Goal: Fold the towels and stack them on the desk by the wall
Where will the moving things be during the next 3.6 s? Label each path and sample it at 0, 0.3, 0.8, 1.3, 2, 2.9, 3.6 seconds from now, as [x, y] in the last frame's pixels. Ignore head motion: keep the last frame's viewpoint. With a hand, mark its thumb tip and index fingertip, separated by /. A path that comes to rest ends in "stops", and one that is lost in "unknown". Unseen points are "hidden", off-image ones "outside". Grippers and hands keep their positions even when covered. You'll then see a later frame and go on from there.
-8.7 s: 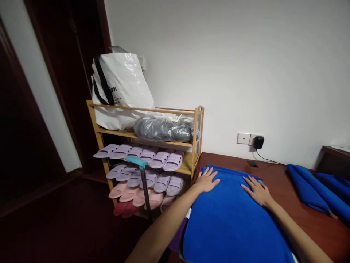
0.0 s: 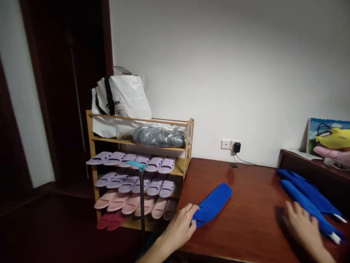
blue microfiber towel: [212, 205] [225, 202] [225, 201] [228, 218] [247, 210] [247, 220] [229, 214]
left hand: [193, 220]/[203, 212] [215, 201]/[225, 191] [193, 182]/[193, 175] [221, 224]/[224, 224] [225, 233]/[225, 226] [211, 216]/[216, 208] [195, 209]/[200, 197]
right hand: [276, 214]/[274, 200] [234, 206]/[228, 195] [226, 207]/[223, 196] [226, 210]/[227, 210] [272, 184]/[270, 182] unknown

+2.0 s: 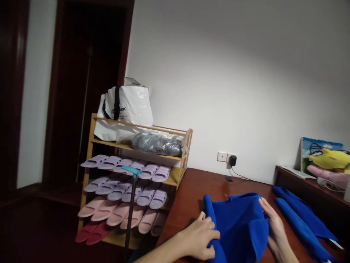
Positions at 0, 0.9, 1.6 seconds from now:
blue microfiber towel: [238, 226] [239, 239] [221, 232]
left hand: [214, 252]/[215, 244] [202, 232]/[208, 225] [185, 223]/[192, 211]

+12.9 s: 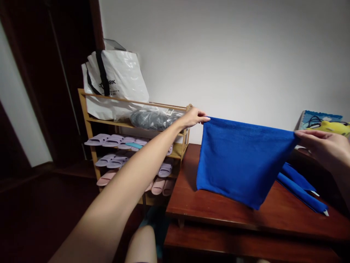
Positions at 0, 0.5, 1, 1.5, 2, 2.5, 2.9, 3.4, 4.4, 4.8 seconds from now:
blue microfiber towel: [241, 159] [244, 163] [226, 205] [214, 200] [209, 194] [209, 191] [208, 191] [212, 194] [214, 192] [214, 192]
left hand: [210, 120]/[207, 123] [202, 112]/[187, 124] [193, 144]/[188, 150] [194, 158]/[193, 155] [209, 173]/[208, 166] unknown

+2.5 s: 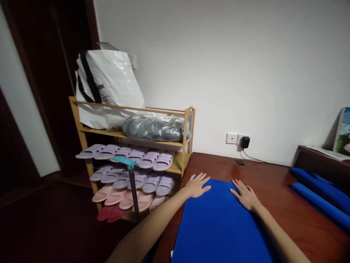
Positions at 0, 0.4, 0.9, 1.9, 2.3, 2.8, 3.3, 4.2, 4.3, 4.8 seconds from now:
blue microfiber towel: [219, 223] [217, 226] [223, 233] [227, 241] [226, 240] [225, 243] [226, 238] [223, 206] stops
right hand: [231, 189]/[233, 180] [225, 198]/[227, 186] [226, 199]/[228, 188] outside/[258, 242] outside outside/[257, 260] outside/[239, 240] [229, 225]/[229, 205] [233, 229]/[234, 209] outside/[249, 234]

